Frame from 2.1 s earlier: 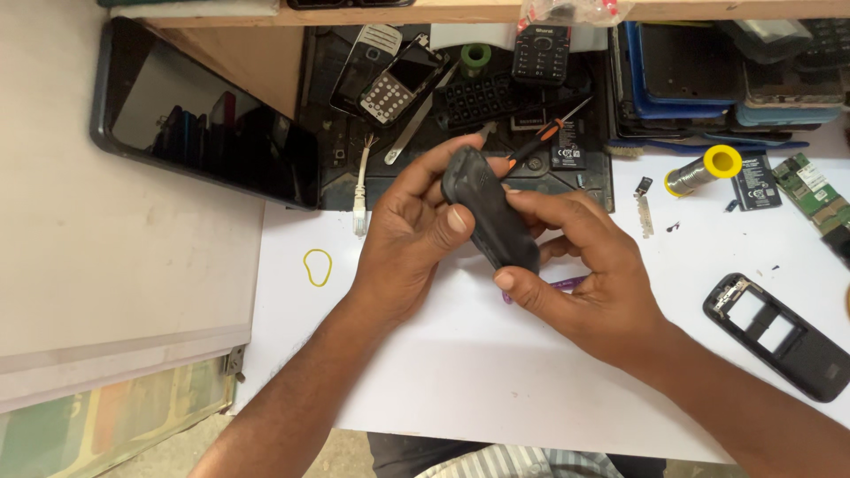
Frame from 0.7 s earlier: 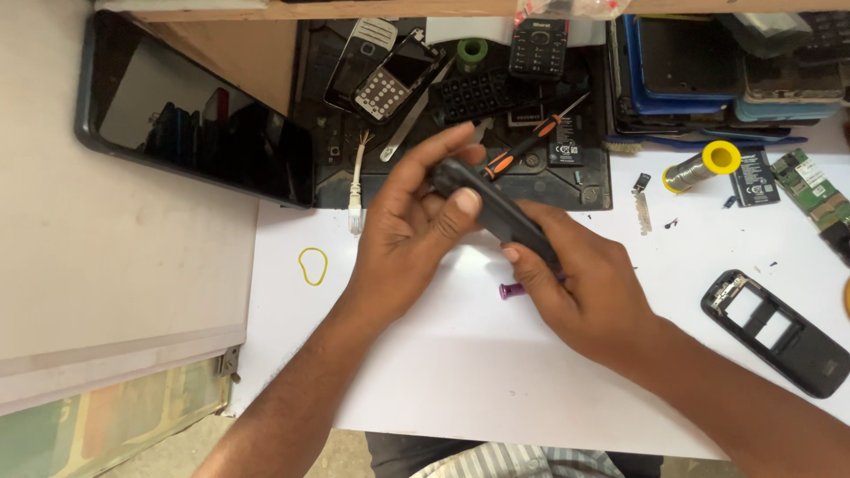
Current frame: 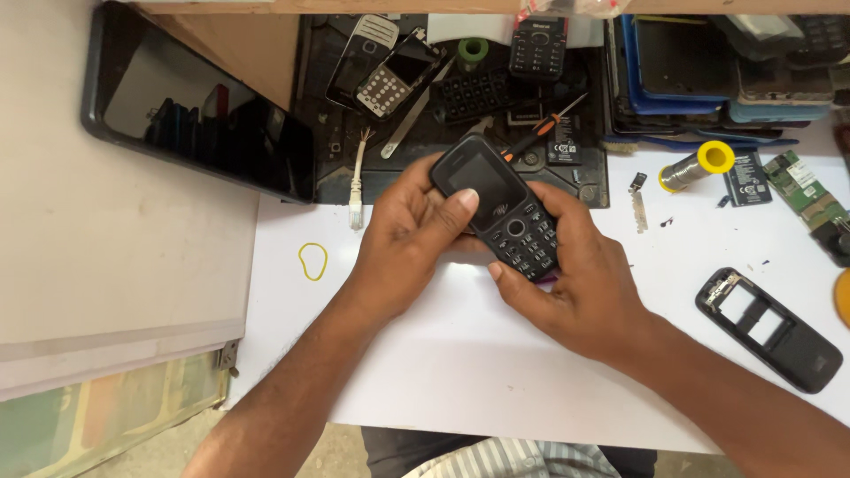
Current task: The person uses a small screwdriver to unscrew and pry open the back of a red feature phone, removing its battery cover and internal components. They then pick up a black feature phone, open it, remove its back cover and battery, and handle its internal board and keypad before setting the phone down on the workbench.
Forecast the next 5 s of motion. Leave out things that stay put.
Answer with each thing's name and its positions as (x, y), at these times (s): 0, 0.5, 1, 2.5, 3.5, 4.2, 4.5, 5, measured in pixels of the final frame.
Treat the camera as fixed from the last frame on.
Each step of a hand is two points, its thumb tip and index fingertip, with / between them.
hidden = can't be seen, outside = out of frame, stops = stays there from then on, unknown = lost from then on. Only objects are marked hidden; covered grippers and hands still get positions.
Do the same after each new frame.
black itel keypad phone: (497, 208) (289, 246) (427, 276) hidden (302, 288) stops
phone body with exposed keypad contacts: (397, 77) (397, 77) (397, 77) (419, 64) (486, 249) (482, 256) (501, 249) (518, 239)
left hand: (467, 194)/(475, 160) (321, 208)/(295, 168) (434, 310)/(421, 251) (414, 93)/(372, 48) (471, 277)/(472, 242) (490, 277)/(472, 272) (490, 261)/(472, 258) (473, 259)/(447, 256)
right hand: (499, 272)/(533, 187) (503, 267)/(509, 239) (510, 267)/(510, 253) (518, 265)/(517, 258) (519, 280)/(512, 269) (517, 293)/(503, 250) (554, 260)/(502, 258) (581, 225)/(507, 246)

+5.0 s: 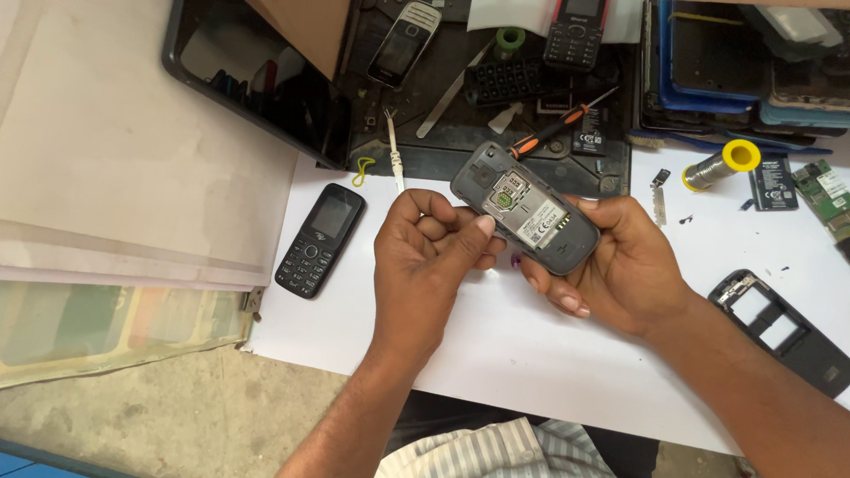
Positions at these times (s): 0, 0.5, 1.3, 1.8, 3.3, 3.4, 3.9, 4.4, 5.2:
phone body with exposed keypad contacts: (526, 208) (517, 206) (485, 223) (475, 231) (529, 165) stops
left hand: (481, 223)/(456, 218) (480, 225)/(468, 200) (451, 235)/(476, 223) (430, 236)/(461, 223) (486, 149)/(519, 152) (486, 145)/(520, 149) (479, 146)/(513, 159) (476, 149)/(510, 158) (498, 146)/(523, 161)
right hand: (589, 202)/(515, 217) (570, 217)/(526, 216) (511, 267)/(512, 217) (510, 254)/(509, 225) (553, 200)/(551, 193) stops

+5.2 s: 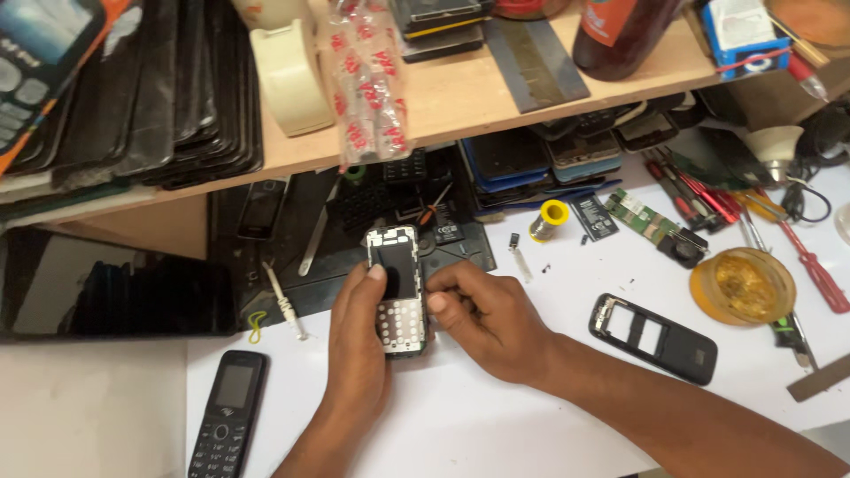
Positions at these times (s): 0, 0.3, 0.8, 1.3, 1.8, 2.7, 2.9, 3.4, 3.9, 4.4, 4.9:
phone body with exposed keypad contacts: (397, 291) (397, 288) (358, 276) (340, 276) (302, 275) (342, 284) (369, 294) (417, 315) (428, 320) (427, 318) (417, 314)
purple screwdriver: (417, 316) (417, 316) (417, 316) (417, 316) (417, 316) (419, 323) (440, 340) (549, 357) stops
yellow jar of flux paste: (741, 287) (741, 287) (741, 287) (741, 287) (741, 287) (741, 287) (741, 287) (741, 287) (749, 296) (771, 307) (760, 303)
left hand: (373, 272)/(402, 273) (372, 268)/(402, 270) (332, 261)/(364, 261) (316, 263)/(343, 261) (277, 266)/(306, 258) (318, 270)/(351, 264) (372, 277)/(385, 274) (453, 332)/(424, 282) (463, 341)/(436, 295) (459, 340)/(436, 297) (457, 332)/(432, 293)
right hand: (436, 302)/(434, 294) (437, 303)/(433, 294) (435, 308)/(434, 301) (433, 305)/(433, 302) (438, 296)/(438, 295) (424, 331)/(424, 318) (474, 352)/(448, 338) (576, 371)/(565, 337) (726, 323)/(805, 269) (750, 333)/(828, 279) (735, 177)/(765, 162)

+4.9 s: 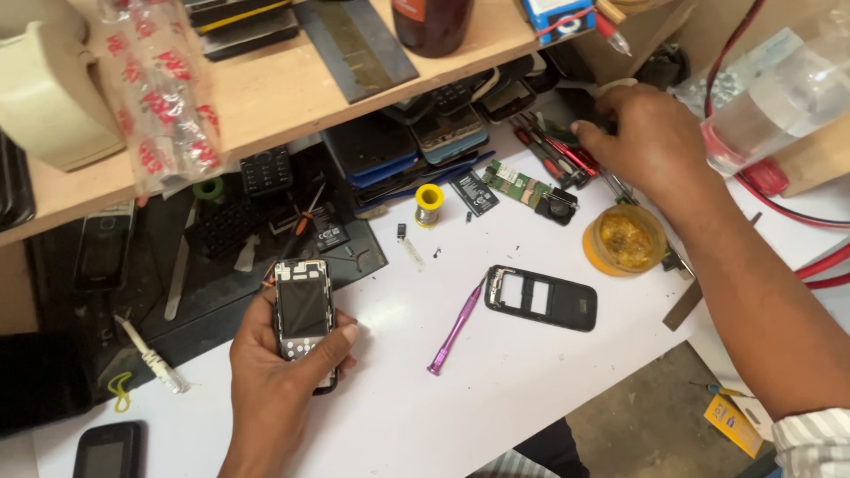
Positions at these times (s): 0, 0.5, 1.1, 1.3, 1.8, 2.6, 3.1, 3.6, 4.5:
phone body with exposed keypad contacts: (305, 323) (319, 316) (333, 304) (315, 326) (317, 338) (329, 328) stops
black Nokia back cover: (584, 106) (618, 110) (413, 273) (411, 276) (401, 291) (356, 314) (352, 317) (350, 320) (349, 326)
left hand: (351, 330)/(320, 296) (292, 312)/(324, 270) (314, 308)/(329, 273) (333, 312)/(323, 285) (270, 299)/(349, 297) (286, 320)/(345, 268) (287, 324)/(344, 269) (280, 302)/(346, 270) (293, 304)/(304, 269)
right hand: (583, 129)/(604, 112) (659, 148)/(660, 137) (446, 300)/(436, 268) (442, 306)/(436, 274) (436, 320)/(428, 300) (363, 390)/(370, 315) (355, 400)/(365, 318) (358, 405)/(351, 321) (352, 399)/(349, 321)

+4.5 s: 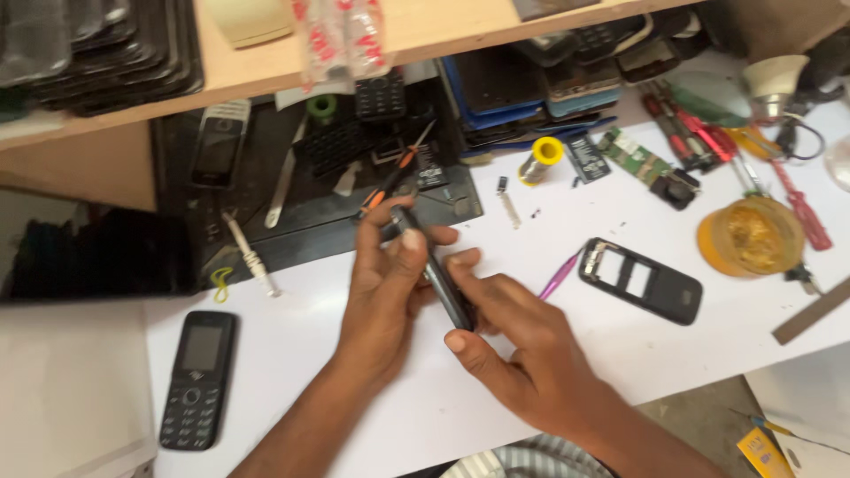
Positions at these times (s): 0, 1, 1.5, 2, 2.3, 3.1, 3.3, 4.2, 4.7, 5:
phone body with exposed keypad contacts: (433, 268) (465, 261) (436, 270) (397, 278) (397, 279) (403, 278) (402, 279) (401, 278) (403, 278) (386, 271)
left hand: (404, 234)/(410, 204) (378, 216)/(444, 210) (356, 217)/(464, 219) (333, 212)/(420, 247) (332, 216)/(424, 238) (346, 216)/(427, 241) (348, 217)/(430, 242) (352, 214)/(428, 240) (353, 214)/(430, 241) (329, 212)/(405, 234)
right hand: (452, 338)/(455, 263) (543, 277)/(494, 300) (490, 310)/(456, 337) (452, 364)/(451, 361) (545, 164)/(551, 147) (628, 65)/(643, 49) (618, 73)/(633, 50) (585, 25)/(585, 40) (556, 73)/(564, 53) (583, 84)/(583, 68)

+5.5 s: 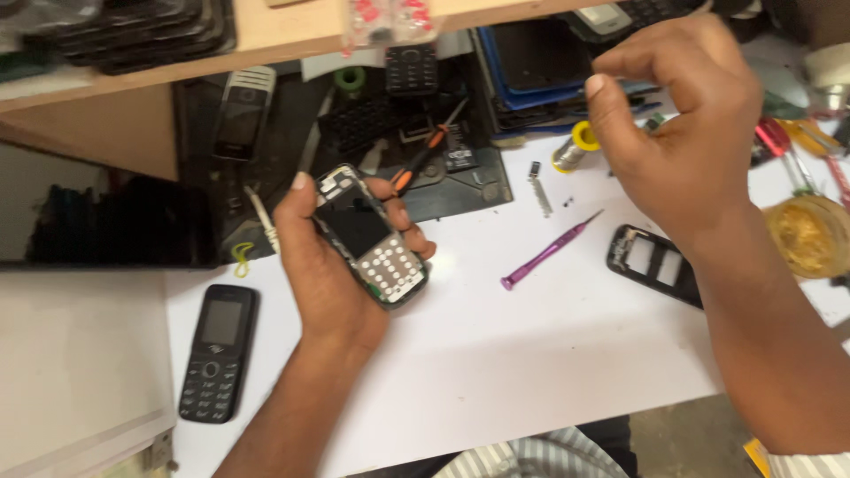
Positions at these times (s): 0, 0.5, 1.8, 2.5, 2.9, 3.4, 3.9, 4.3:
phone body with exposed keypad contacts: (369, 235) (400, 251) (371, 231) (312, 203) (344, 208) (334, 259) (383, 320) (422, 337)
silver and black Nokia front cover: (243, 113) (243, 113) (243, 113) (244, 115) (246, 112) (248, 100) (412, 307) (439, 327)
left hand: (298, 178)/(383, 191) (342, 189)/(420, 208) (304, 196)/(372, 175) (250, 174)/(306, 145) (278, 173)/(345, 149) (255, 229)/(331, 194) (321, 297)/(384, 250) (374, 316)/(434, 266)
right hand: (614, 83)/(615, 81) (684, 260)/(699, 210) (460, 199)/(441, 148) (291, 127)/(209, 102) (298, 117)/(208, 92) (294, 135)/(224, 62) (435, 368)/(413, 288) (458, 390)/(454, 317)

